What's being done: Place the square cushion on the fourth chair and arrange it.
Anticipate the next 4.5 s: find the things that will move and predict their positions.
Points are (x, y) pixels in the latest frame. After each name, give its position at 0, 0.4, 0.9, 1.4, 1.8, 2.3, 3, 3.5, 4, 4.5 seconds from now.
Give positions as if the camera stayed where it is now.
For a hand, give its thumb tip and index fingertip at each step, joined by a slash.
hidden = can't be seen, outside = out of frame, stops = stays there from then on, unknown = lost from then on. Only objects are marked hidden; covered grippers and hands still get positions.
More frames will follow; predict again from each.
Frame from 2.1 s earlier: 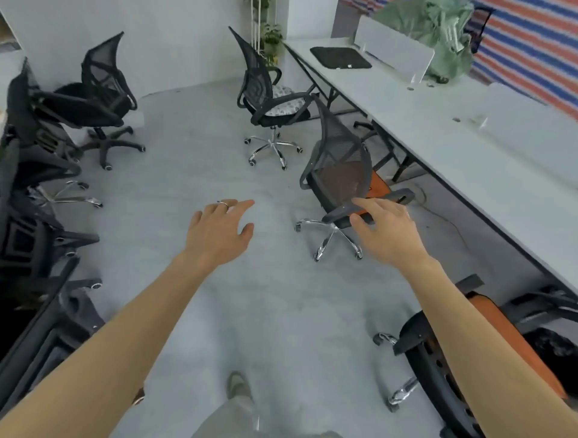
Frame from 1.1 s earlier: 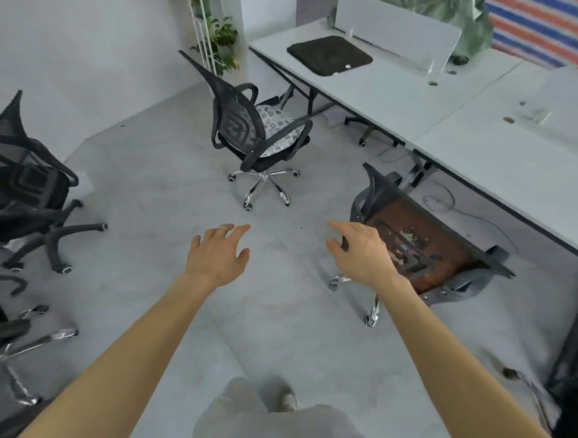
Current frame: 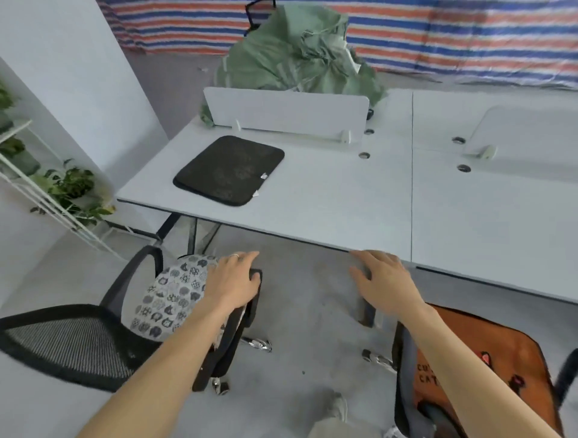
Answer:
orange cat-print square cushion with black backing: (229, 169) (229, 169) (229, 169) (229, 169) (231, 166) (235, 147) (316, 176) (328, 215) (324, 218) (343, 234)
left hand: (256, 273)/(256, 251) (254, 210)/(252, 198) (250, 195)/(242, 184) (246, 200)/(239, 191) (242, 188)/(242, 189) (237, 145)/(238, 137) (267, 159)/(268, 163) (275, 206)/(271, 200) (292, 191)/(286, 190) (321, 191)/(315, 196)
right hand: (354, 266)/(351, 251) (317, 198)/(316, 194) (310, 192)/(315, 185) (310, 199)/(317, 192) (310, 199)/(318, 191) (307, 202)/(317, 191) (348, 187)/(351, 194) (363, 233)/(379, 238) (365, 224)/(381, 228) (396, 252)/(398, 255)

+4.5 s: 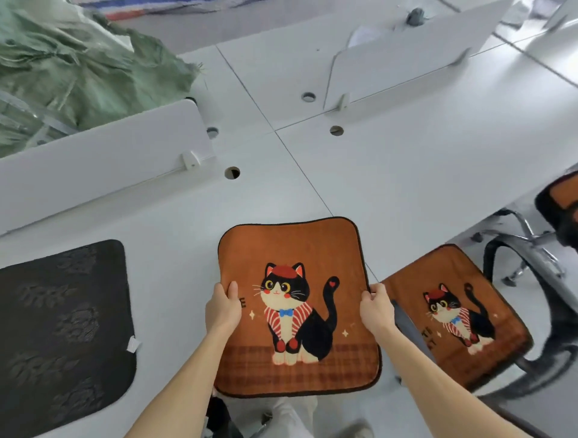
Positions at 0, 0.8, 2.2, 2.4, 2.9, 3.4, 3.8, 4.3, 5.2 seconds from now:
orange cat-print square cushion with black backing: (296, 307) outside outside outside outside outside outside outside outside
left hand: (233, 280)/(225, 285) outside outside outside outside outside outside outside outside
right hand: (369, 292)/(368, 290) outside unknown

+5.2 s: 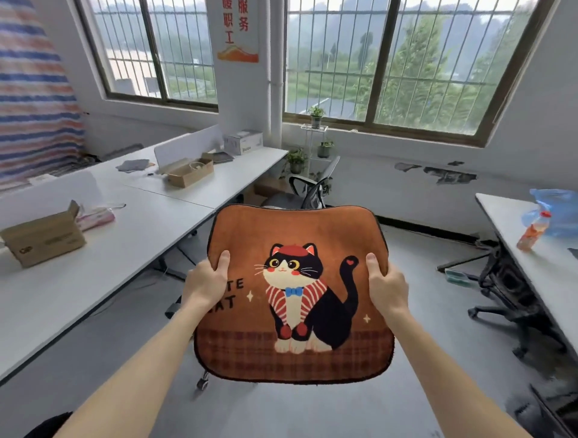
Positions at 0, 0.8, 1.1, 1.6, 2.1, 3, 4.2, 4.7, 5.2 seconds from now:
orange cat-print square cushion with black backing: (296, 294) (236, 224) (227, 244) (223, 254) (229, 278) (227, 281) (227, 284) stops
left hand: (225, 250)/(221, 280) (194, 237)/(195, 246) (188, 269)/(183, 277) (184, 281)/(186, 284) (205, 313)/(205, 320) (209, 284)/(195, 281) (219, 296)/(203, 303) unknown
right hand: (373, 253)/(367, 259) (263, 203)/(268, 198) (247, 218)/(250, 216) (238, 237)/(240, 237) (248, 257)/(246, 257) (213, 271)/(208, 267) (232, 273)/(232, 265) unknown

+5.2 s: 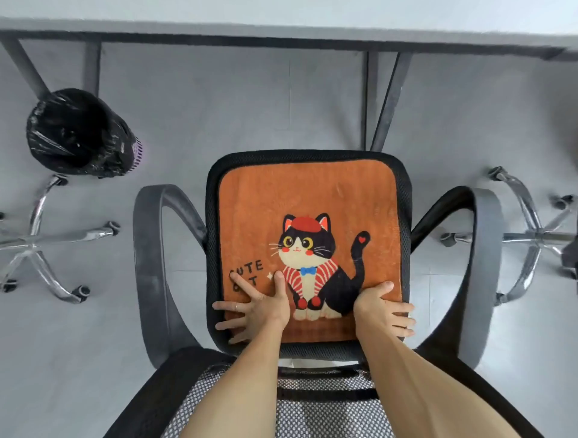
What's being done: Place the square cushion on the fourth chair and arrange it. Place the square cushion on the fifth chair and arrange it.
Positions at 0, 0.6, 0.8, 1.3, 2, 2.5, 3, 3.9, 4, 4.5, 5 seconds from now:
left hand: (280, 269)/(231, 274) (223, 251)/(215, 249) (221, 253)/(217, 254) (220, 242)/(220, 239) (221, 243)/(220, 238) (230, 238)/(220, 226) (264, 264)/(257, 226) unknown
right hand: (391, 282)/(406, 303) (399, 254)/(410, 257) (400, 257)/(410, 258) (403, 254)/(410, 258) (406, 250)/(412, 255) (395, 254)/(413, 242) (373, 275)/(367, 232) unknown

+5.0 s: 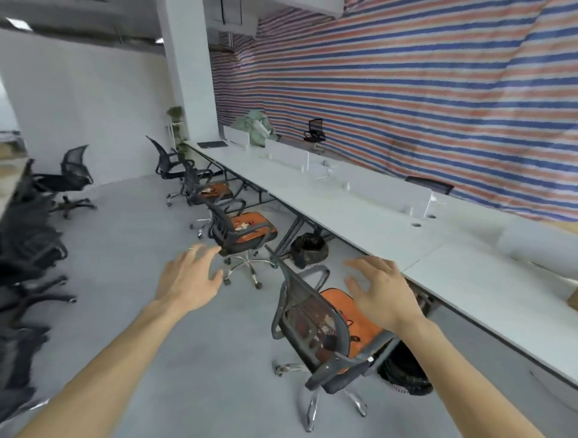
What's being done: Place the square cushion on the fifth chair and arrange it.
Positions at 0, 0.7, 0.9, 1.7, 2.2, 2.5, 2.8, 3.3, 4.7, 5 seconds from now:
left hand: (220, 268)/(218, 245) (185, 223)/(182, 212) (169, 222)/(165, 214) (148, 178)/(147, 174) (136, 158)/(135, 155) (129, 153)/(128, 150) (134, 148)/(135, 146) (134, 137)/(135, 135) (188, 134)/(191, 133) (199, 143)/(202, 144)
right hand: (349, 277)/(344, 261) (251, 214)/(250, 211) (228, 209)/(227, 208) (187, 174)/(188, 174) (172, 154)/(172, 153) (165, 150)/(166, 151) (161, 143)/(163, 144) (156, 134)/(158, 136) (197, 134)/(200, 135) (208, 145)/(211, 146)

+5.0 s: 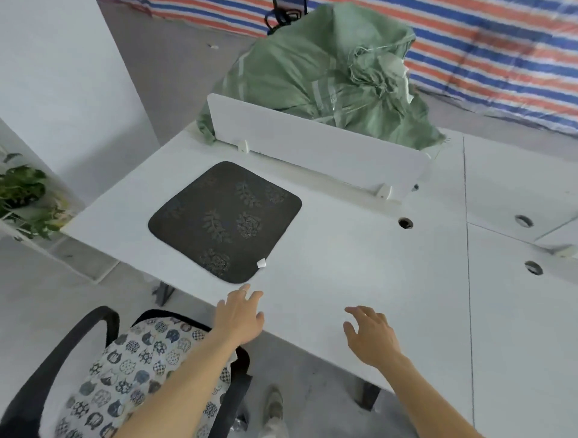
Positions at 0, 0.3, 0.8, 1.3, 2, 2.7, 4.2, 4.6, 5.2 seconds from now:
orange cat-print square cushion with black backing: (226, 220) (226, 220) (226, 220) (303, 232) (291, 283) (293, 298) hidden hidden hidden
left hand: (261, 309)/(259, 288) (259, 274)/(258, 253) (239, 272)/(243, 251) (318, 203)/(315, 206) (232, 287)/(212, 270) (234, 263)/(226, 267) unknown
right hand: (348, 320)/(347, 305) (339, 285)/(346, 271) (337, 294)/(346, 277) (338, 288)/(345, 276) (348, 303)/(358, 292) (361, 288)/(360, 283) unknown

